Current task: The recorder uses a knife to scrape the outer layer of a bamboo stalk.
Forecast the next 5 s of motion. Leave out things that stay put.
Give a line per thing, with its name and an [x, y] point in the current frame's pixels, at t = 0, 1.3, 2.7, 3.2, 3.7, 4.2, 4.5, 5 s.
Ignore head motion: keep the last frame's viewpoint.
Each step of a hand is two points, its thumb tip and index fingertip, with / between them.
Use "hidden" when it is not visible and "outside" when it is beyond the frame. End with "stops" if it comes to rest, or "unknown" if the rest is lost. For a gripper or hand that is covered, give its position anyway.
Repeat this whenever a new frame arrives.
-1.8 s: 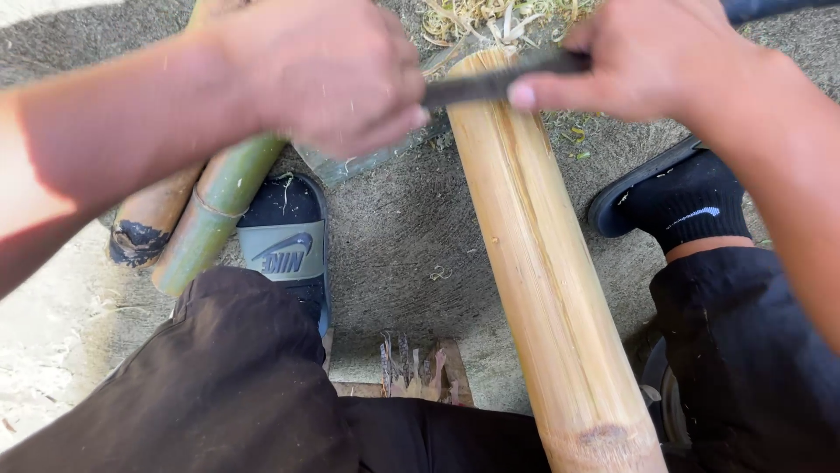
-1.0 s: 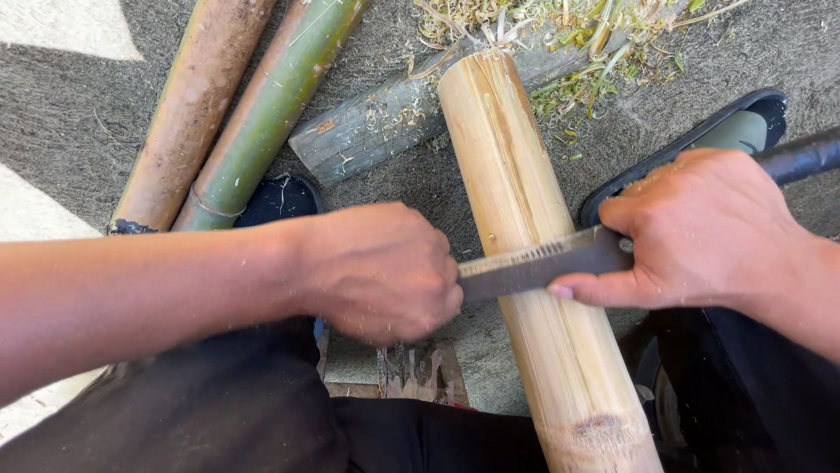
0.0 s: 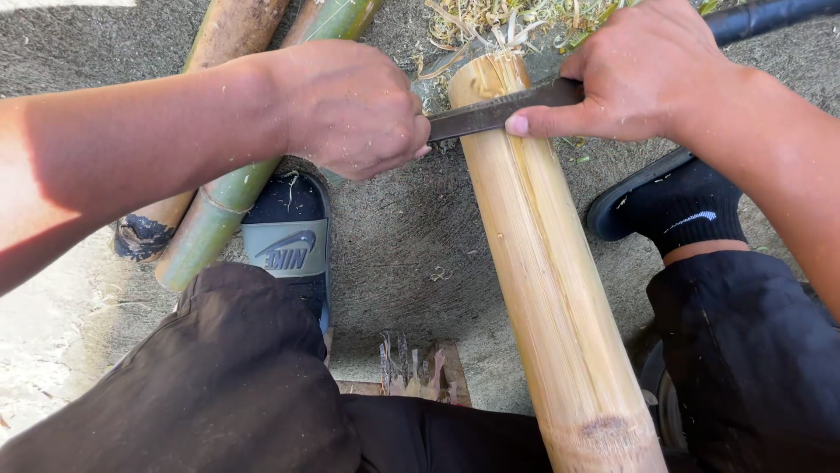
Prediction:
long knife with black handle: [558, 95] [606, 280] [610, 295] [603, 282] [593, 234] [557, 145] [545, 100] [523, 55]
left hand: [418, 154]/[383, 136] [422, 346]/[412, 315] [426, 371]/[417, 344] [422, 361]/[415, 333] [416, 309]/[410, 285] [403, 223]/[389, 204] [410, 179]/[378, 164] [399, 138]/[366, 127]
right hand: [527, 138]/[609, 106] [563, 324]/[653, 273] [577, 342]/[659, 279] [571, 325]/[655, 266] [555, 283]/[642, 221] [521, 196]/[612, 147] [511, 149]/[598, 104] [495, 106]/[578, 63]

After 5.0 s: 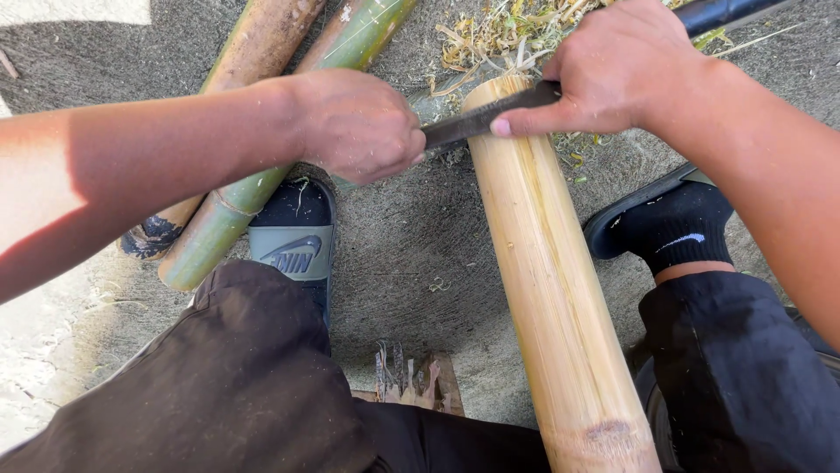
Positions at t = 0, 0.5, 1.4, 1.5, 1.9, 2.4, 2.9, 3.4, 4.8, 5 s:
long knife with black handle: [538, 96] [522, 71] [608, 308] [603, 296] [589, 207] [569, 126] [552, 93] [530, 53] [559, 142] [554, 98]
left hand: [416, 164]/[384, 151] [385, 130]/[372, 120] [429, 362]/[422, 335] [425, 347]/[421, 321] [427, 258]/[412, 237] [437, 179]/[401, 162] [424, 153]/[390, 141] [402, 109]/[375, 100] [412, 212]/[398, 195] [409, 163]/[390, 150]
right hand: [509, 140]/[588, 105] [493, 108]/[566, 82] [559, 348]/[648, 305] [558, 335]/[648, 290] [546, 245]/[647, 229] [531, 168]/[612, 142] [518, 141]/[585, 107] [496, 93]/[566, 75] [523, 184]/[607, 145] [517, 146]/[594, 109]

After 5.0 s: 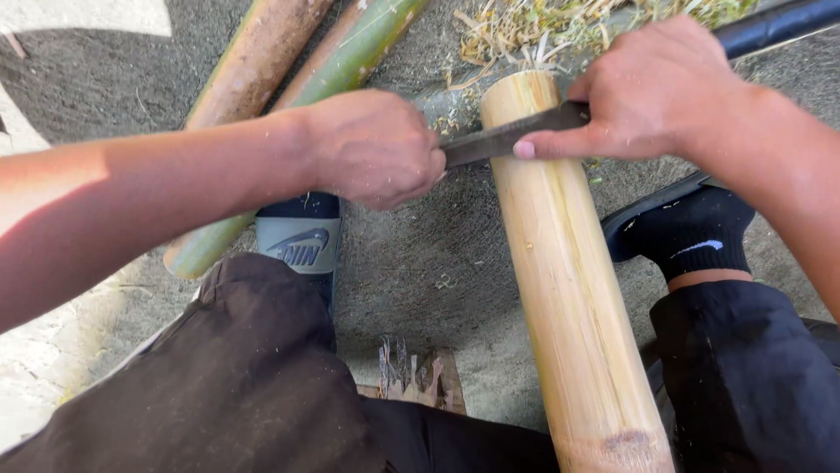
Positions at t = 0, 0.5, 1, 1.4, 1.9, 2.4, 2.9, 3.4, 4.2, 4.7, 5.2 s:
long knife with black handle: [566, 117] [552, 100] [549, 60] [608, 261] [598, 203] [590, 134] [577, 107] [600, 136] [586, 105] [574, 78] [588, 92]
left hand: [420, 178]/[401, 164] [414, 170]/[394, 154] [401, 115]/[384, 104] [438, 314]/[435, 292] [446, 241]/[429, 223] [453, 167]/[427, 152] [452, 145]/[420, 130] [467, 179]/[430, 161] [468, 140]/[425, 133] [457, 114]/[412, 109] [463, 119]/[418, 112]
right hand: [527, 163]/[604, 127] [521, 149]/[596, 113] [503, 97]/[563, 76] [566, 298]/[654, 264] [554, 236]/[640, 226] [546, 168]/[618, 156] [537, 141]/[598, 125] [559, 164]/[624, 152] [540, 141]/[604, 122] [527, 115]/[604, 104] [542, 121]/[616, 118]

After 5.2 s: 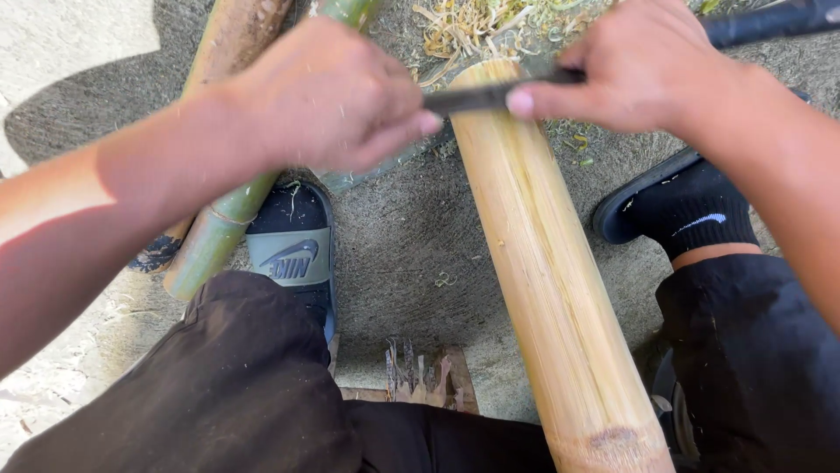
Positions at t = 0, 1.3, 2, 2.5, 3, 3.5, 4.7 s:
long knife with black handle: [558, 79] [535, 28] [562, 86] [544, 24] [588, 138] [559, 52] [547, 58]
left hand: [426, 124]/[382, 122] [415, 64]/[374, 62] [430, 138]/[388, 142] [414, 58]/[371, 59] [458, 215]/[418, 216] [431, 118]/[387, 127] [420, 124]/[376, 138]
right hand: [516, 114]/[598, 100] [493, 56]/[553, 50] [525, 132]/[598, 116] [502, 53]/[569, 50] [557, 190]/[639, 153] [523, 101]/[598, 68] [516, 108]/[587, 78]

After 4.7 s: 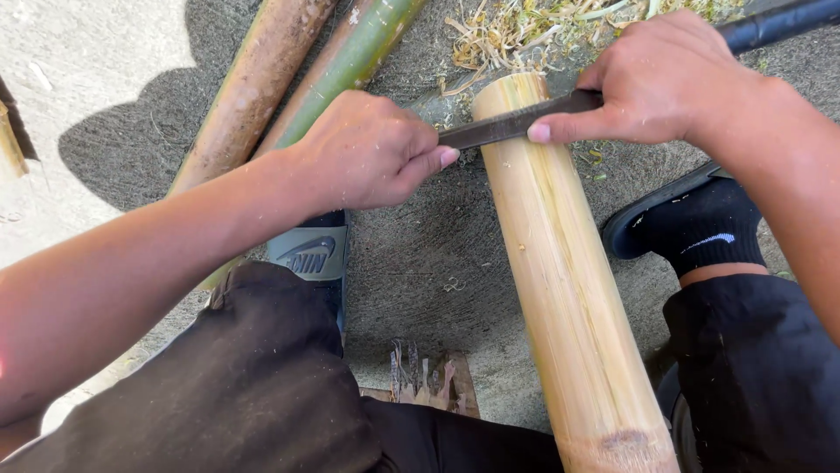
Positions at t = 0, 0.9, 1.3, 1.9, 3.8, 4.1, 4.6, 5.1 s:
long knife with black handle: [577, 102] [561, 71] [601, 177] [563, 62] [780, 43] outside [823, 184] outside
pale scraped bamboo stalk: [562, 273] [562, 273] [562, 273] [562, 273] [572, 326] [555, 343] [553, 437] [549, 408]
left hand: [450, 157]/[405, 166] [434, 109]/[390, 120] [465, 229]/[417, 235] [435, 100]/[387, 112] [561, 438]/[626, 421] outside outside [509, 427]/[504, 339]
right hand: [542, 146]/[613, 121] [525, 102]/[592, 92] [558, 218]/[646, 203] [519, 94]/[580, 80] [820, 77]/[783, 92] [810, 126]/[806, 184] [791, 204]/[761, 231] outside/[800, 258]

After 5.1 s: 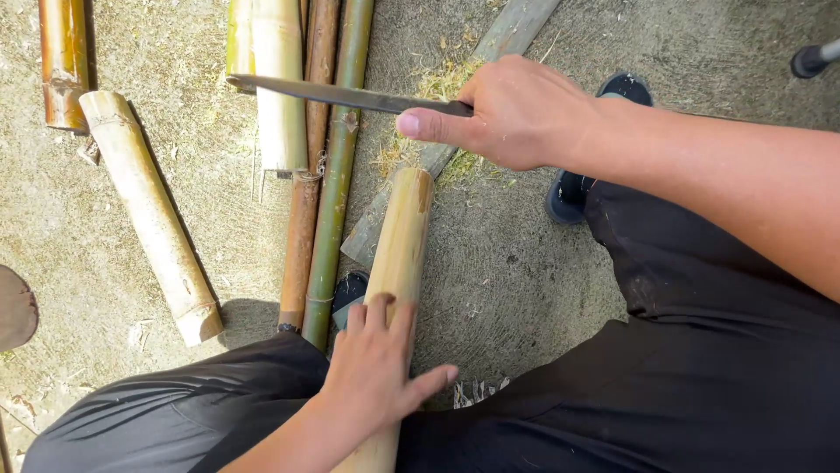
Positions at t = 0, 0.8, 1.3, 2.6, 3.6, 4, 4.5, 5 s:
long knife with black handle: [459, 110] [384, 88] [399, 18] [433, 239] [440, 249] [447, 285] [445, 330] [435, 312]
pale scraped bamboo stalk: [387, 322] [378, 324] [353, 328] [413, 349] [419, 377] [427, 376] [401, 364] [394, 352]
left hand: [445, 374]/[405, 308] [421, 284]/[398, 240] [389, 292]/[368, 253] [407, 288]/[385, 291] [417, 404]/[382, 365] [432, 419]/[391, 377] [406, 409]/[369, 355] [406, 392]/[361, 344]
right hand: [412, 129]/[503, 150] [331, 127]/[453, 124] [412, 46]/[489, 84] [394, 236]/[456, 265] [416, 256]/[470, 275] [412, 297]/[466, 302] [415, 352]/[473, 338] [404, 318]/[464, 317]

